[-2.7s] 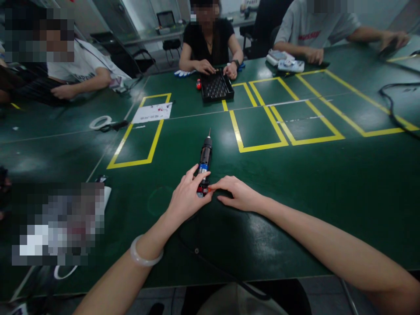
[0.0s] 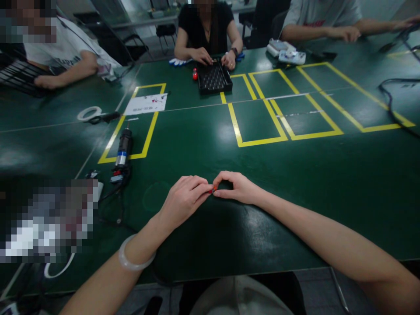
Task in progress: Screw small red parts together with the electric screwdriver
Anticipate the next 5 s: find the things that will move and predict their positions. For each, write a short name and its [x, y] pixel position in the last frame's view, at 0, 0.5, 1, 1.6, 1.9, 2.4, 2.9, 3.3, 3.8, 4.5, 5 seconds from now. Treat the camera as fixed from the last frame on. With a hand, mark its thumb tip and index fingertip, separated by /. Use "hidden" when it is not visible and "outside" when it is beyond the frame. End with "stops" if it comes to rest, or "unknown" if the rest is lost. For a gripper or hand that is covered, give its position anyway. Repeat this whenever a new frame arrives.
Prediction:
black electric screwdriver with blue and silver motor: [122, 154] [122, 154] [131, 151] [179, 157] [201, 159] [202, 159] [198, 157] [198, 157] [149, 150] [119, 153] [119, 154]
small red switch part: [213, 189] [212, 186] [212, 186] [217, 175] [220, 177] [216, 180] [211, 182] [204, 183] [152, 169] [117, 171] [185, 174]
left hand: [210, 193]/[212, 189] [137, 168]/[128, 175] [150, 175]/[140, 186] [205, 189]/[196, 192] [216, 202]/[207, 204] [214, 202]/[206, 205] [203, 180]/[200, 169] [207, 184]/[208, 167] [161, 169]/[158, 156] [129, 171]/[118, 173] [184, 170]/[189, 165]
right hand: [214, 194]/[214, 190] [215, 190]/[215, 187] [216, 189]/[216, 186] [221, 177]/[218, 175] [221, 181]/[220, 179] [219, 183]/[217, 179] [219, 187]/[209, 183] [218, 193]/[207, 183] [219, 188]/[212, 184] stops

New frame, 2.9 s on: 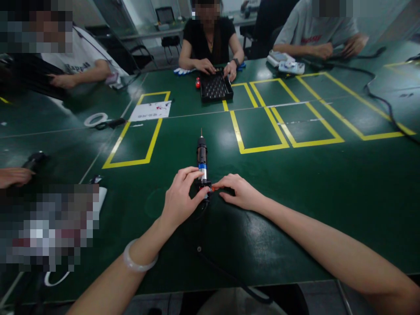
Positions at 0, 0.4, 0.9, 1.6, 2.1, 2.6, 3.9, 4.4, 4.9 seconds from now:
black electric screwdriver with blue and silver motor: [202, 164] [202, 164] [153, 156] [124, 159] [124, 161] [124, 161] [124, 161] [130, 159] [165, 165]
small red switch part: [213, 188] [206, 189] [155, 174] [121, 176] [188, 180] [211, 194] [215, 194] [216, 194] [217, 187]
left hand: [206, 187]/[202, 176] [209, 190]/[210, 173] [164, 175]/[161, 161] [133, 176]/[122, 178] [187, 176]/[192, 171] [212, 198]/[213, 195] [132, 175]/[120, 184] [147, 182]/[137, 194] [193, 185]/[184, 189]
right hand: [221, 194]/[211, 189] [221, 199]/[209, 190] [222, 194]/[214, 191] [222, 194]/[214, 191] [222, 193]/[214, 190] [215, 197]/[215, 195] [220, 198]/[219, 192] [220, 198]/[219, 192] [221, 191]/[219, 186]

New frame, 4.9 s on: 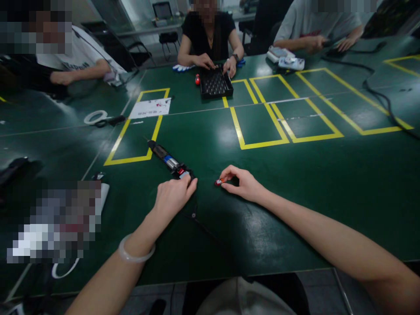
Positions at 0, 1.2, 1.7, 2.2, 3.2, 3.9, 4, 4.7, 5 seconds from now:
black electric screwdriver with blue and silver motor: [168, 159] [204, 162] [196, 160] [139, 154] [132, 156] [132, 156] [132, 156] [132, 156] [137, 155]
small red switch part: [219, 182] [213, 184] [195, 184] [141, 171] [141, 164] [214, 192] stops
left hand: [195, 180]/[186, 184] [213, 186]/[208, 166] [200, 185]/[200, 167] [149, 172]/[146, 159] [142, 162]/[141, 161] [214, 195]/[214, 193] [215, 197]/[214, 195] [133, 180]/[120, 188] [155, 177]/[147, 185]
right hand: [222, 185]/[221, 181] [221, 190]/[214, 187] [223, 190]/[215, 188] [222, 190]/[216, 189] [222, 189]/[216, 189] [217, 195]/[217, 193] [217, 198]/[217, 194] [219, 196]/[219, 192] [219, 193]/[217, 189]

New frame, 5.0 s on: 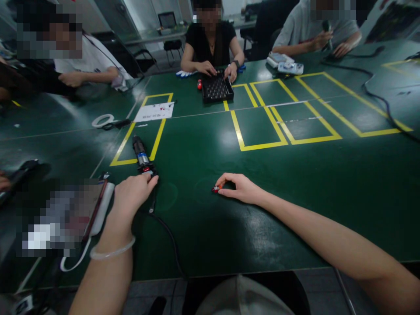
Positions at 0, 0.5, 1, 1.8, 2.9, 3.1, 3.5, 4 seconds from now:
black electric screwdriver with blue and silver motor: [142, 156] [178, 160] [207, 163] [209, 163] [146, 153] [139, 156] stops
small red switch part: [215, 190] [218, 181] [220, 183] [216, 185] [148, 171] [143, 174] [171, 175] [213, 176]
left hand: [158, 177]/[150, 185] [201, 187]/[193, 192] [220, 202]/[212, 206] [210, 184]/[206, 177] [154, 171]/[152, 160] [148, 173]/[140, 164] [146, 172]/[138, 173] [212, 179]/[214, 173]
right hand: [219, 192]/[217, 189] [222, 183]/[219, 178] [223, 186]/[220, 183] [225, 184]/[217, 185] [225, 183]/[219, 184] stops

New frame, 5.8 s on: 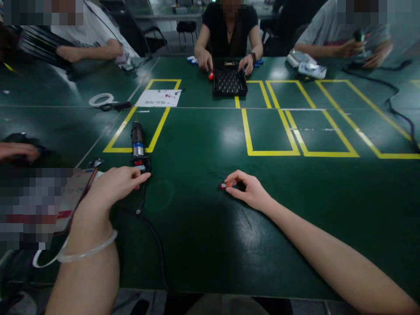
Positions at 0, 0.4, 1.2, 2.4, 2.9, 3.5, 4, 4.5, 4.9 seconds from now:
black electric screwdriver with blue and silver motor: hidden [171, 152] [211, 165] [212, 169] [185, 157] [141, 146] stops
small red switch part: [223, 186] [223, 185] [223, 188] [220, 190] [188, 179] [144, 165] [200, 174] [222, 187] [224, 189]

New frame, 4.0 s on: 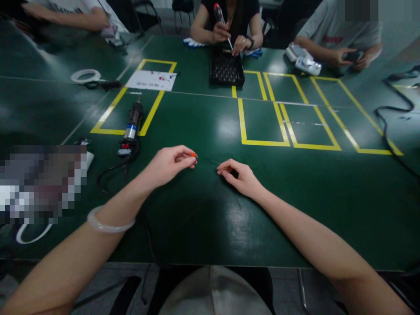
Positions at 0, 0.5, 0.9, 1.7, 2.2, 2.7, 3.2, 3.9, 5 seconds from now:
black electric screwdriver with blue and silver motor: [133, 127] [133, 127] [133, 127] [133, 127] [131, 128] [165, 136] [203, 146] [204, 149] [173, 136]
small red switch part: [194, 157] [215, 171] [217, 173] [216, 173] [217, 172] [220, 165] [222, 167] [213, 175] [175, 158]
left hand: [192, 159]/[194, 156] [213, 175]/[220, 169] [215, 176]/[216, 174] [208, 171]/[208, 171] [130, 161]/[117, 170] [196, 164]/[185, 167] [216, 189]/[206, 190] [213, 192]/[201, 194] [181, 160]/[181, 151]
right hand: [224, 174]/[218, 171] [219, 175]/[218, 172] [218, 178]/[218, 170] [219, 179]/[218, 174] [219, 176]/[219, 171] [224, 169]/[225, 163] [225, 170]/[224, 166] [219, 177]/[217, 173] [225, 177]/[215, 172]

